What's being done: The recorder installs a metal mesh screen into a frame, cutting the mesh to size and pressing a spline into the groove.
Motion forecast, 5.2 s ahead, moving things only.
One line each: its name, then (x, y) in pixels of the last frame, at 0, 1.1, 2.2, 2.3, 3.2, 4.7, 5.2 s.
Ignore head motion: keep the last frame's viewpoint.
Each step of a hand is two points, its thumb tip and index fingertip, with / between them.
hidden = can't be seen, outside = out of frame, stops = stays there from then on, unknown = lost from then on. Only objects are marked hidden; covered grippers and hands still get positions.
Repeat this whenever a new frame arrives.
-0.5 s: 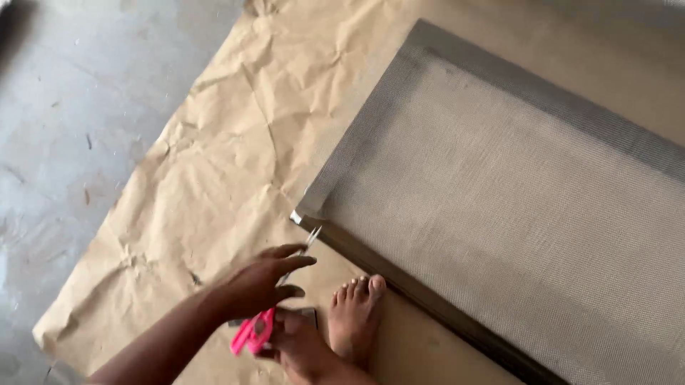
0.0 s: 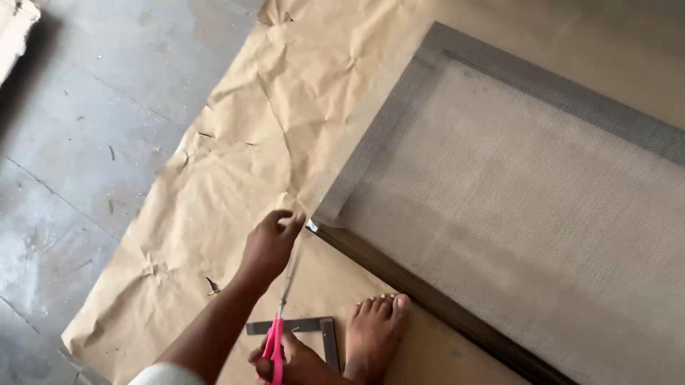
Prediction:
pink-handled scissors: (280, 312) (295, 276) (293, 259) (295, 254) (301, 237) (348, 255) (345, 242)
left hand: (302, 219)/(287, 215) (316, 225)/(309, 222) (306, 221)/(297, 208) (305, 220)/(297, 204) (290, 212)/(283, 196) (314, 232)/(319, 222) (312, 227)/(313, 218)
right hand: (260, 354)/(263, 337) (268, 304)/(268, 306) (265, 271)/(263, 295) (270, 265)/(264, 287) (270, 246)/(269, 270) (357, 294)/(373, 276) (364, 274)/(373, 259)

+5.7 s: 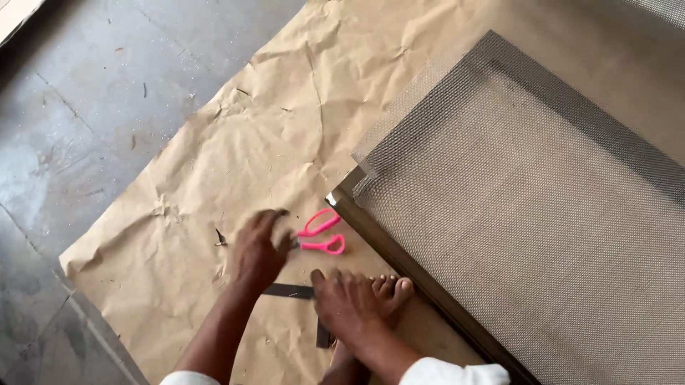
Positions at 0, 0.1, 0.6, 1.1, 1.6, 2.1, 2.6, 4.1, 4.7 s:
pink-handled scissors: (301, 240) (300, 235) (316, 259) stops
L-shaped metal try square: (305, 292) (304, 286) (329, 282) (433, 208) (419, 178) (436, 240) (411, 240) (397, 230) (392, 157)
left hand: (290, 230)/(285, 209) (305, 246)/(298, 217) (264, 219)/(262, 207) (362, 203)/(351, 189) (360, 212)/(345, 191) (356, 203)/(342, 198) (361, 205)/(341, 194) (333, 200)/(320, 195) (293, 266)/(282, 255)
right hand: (318, 290)/(318, 274) (318, 300)/(323, 285) (346, 291)/(342, 268) (434, 203)/(437, 203) (406, 177)/(412, 176) (434, 239)/(425, 238) (414, 237)/(407, 237) (401, 222)/(402, 226) (394, 153)/(395, 134)

